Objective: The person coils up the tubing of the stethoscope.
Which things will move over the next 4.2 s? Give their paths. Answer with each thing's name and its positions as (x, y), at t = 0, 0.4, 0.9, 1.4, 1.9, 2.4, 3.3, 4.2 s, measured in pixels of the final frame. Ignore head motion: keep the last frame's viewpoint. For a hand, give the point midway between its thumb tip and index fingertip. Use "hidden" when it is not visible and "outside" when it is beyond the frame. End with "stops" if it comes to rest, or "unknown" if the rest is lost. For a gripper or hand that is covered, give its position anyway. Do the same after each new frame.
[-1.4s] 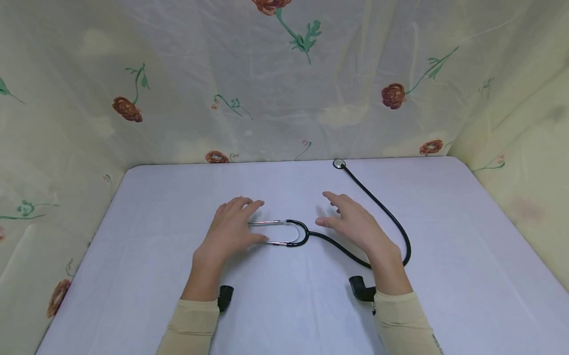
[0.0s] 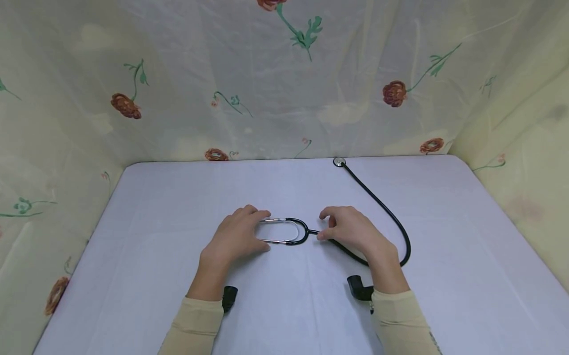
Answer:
stethoscope with black tubing: (308, 232) (308, 231) (308, 232) (308, 232) (309, 229) (310, 225) (313, 222) (313, 220)

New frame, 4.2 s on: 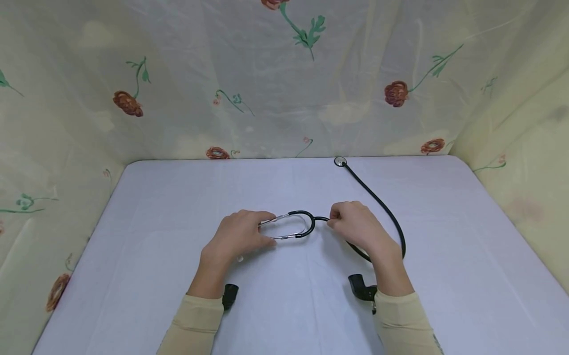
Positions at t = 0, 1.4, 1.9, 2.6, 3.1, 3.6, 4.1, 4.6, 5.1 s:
stethoscope with black tubing: (314, 219) (305, 214) (308, 215) (316, 224) (332, 241) (335, 245) (337, 250) (341, 251) (343, 236)
left hand: (287, 228) (277, 225) (281, 227) (291, 235) (305, 244) (309, 246) (311, 250) (315, 250) (315, 239)
right hand: (338, 220) (345, 214) (342, 204) (331, 206) (324, 212) (321, 219) (318, 230) (319, 230) (319, 224)

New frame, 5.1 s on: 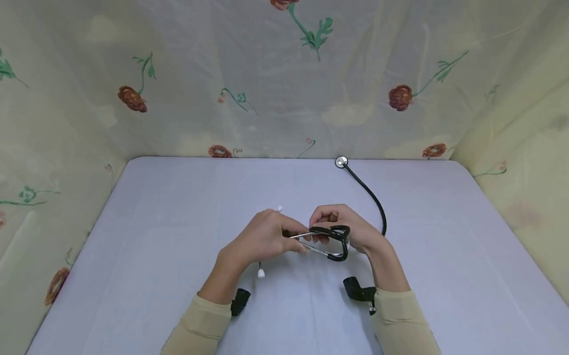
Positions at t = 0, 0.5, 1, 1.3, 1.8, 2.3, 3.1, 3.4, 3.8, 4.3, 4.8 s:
stethoscope with black tubing: (345, 238) (332, 207) (318, 193) (305, 185) (298, 183) (300, 187) (313, 204) (318, 218) (326, 221) (333, 226) (344, 233)
left hand: (317, 240) (311, 226) (300, 217) (290, 209) (285, 205) (287, 210) (297, 223) (302, 230) (304, 234) (307, 237) (315, 242)
right hand: (321, 225) (316, 220) (313, 224) (310, 226) (312, 231) (316, 229) (322, 216) (323, 210) (323, 208) (324, 207) (328, 210)

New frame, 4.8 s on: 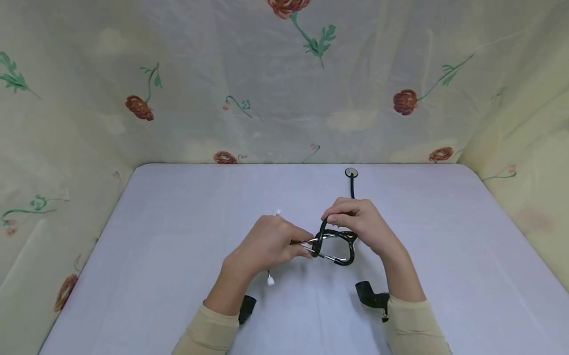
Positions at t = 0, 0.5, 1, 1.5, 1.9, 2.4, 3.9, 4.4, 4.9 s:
stethoscope with black tubing: (349, 239) (355, 235) (345, 215) (318, 187) (307, 177) (290, 169) (317, 202) (332, 226) (350, 237)
left hand: (320, 248) (324, 246) (321, 231) (306, 213) (298, 205) (288, 205) (303, 228) (312, 243) (325, 251)
right hand: (333, 215) (329, 218) (329, 219) (325, 219) (320, 219) (321, 222) (330, 223) (331, 222) (335, 219)

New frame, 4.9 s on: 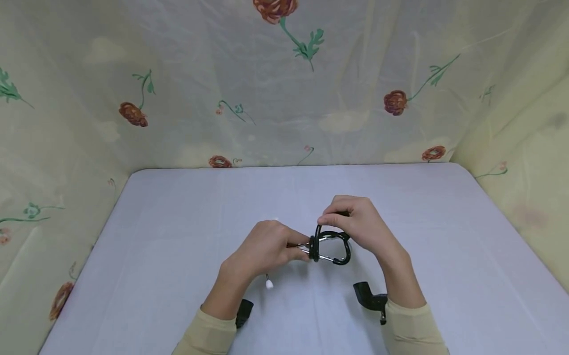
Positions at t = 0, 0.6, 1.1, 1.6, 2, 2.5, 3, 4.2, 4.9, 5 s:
stethoscope with black tubing: (343, 237) (352, 243) (348, 233) (335, 214) (329, 203) (317, 191) (308, 185) (294, 183) (302, 195) (305, 199)
left hand: (319, 251) (325, 256) (323, 248) (317, 236) (313, 229) (307, 221) (300, 214) (290, 215) (295, 221) (296, 225)
right hand: (328, 220) (336, 226) (330, 219) (330, 222) (328, 219) (322, 223) (316, 223) (317, 237) (318, 236) (319, 232)

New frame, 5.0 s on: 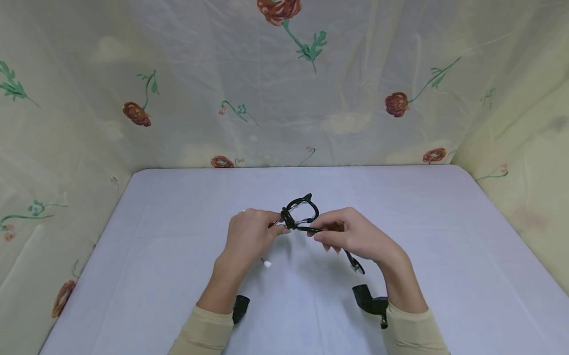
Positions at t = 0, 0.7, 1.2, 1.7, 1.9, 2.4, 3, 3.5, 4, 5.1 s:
stethoscope with black tubing: (307, 199) (334, 232) (343, 236) (346, 239) (348, 239) (342, 223) (328, 197) (307, 179) (300, 177) (307, 183)
left hand: (298, 225) (314, 248) (319, 251) (320, 254) (323, 254) (323, 240) (315, 222) (301, 209) (299, 209) (302, 213)
right hand: (321, 232) (327, 219) (330, 216) (333, 220) (335, 221) (339, 218) (326, 213) (322, 215) (320, 219) (317, 213)

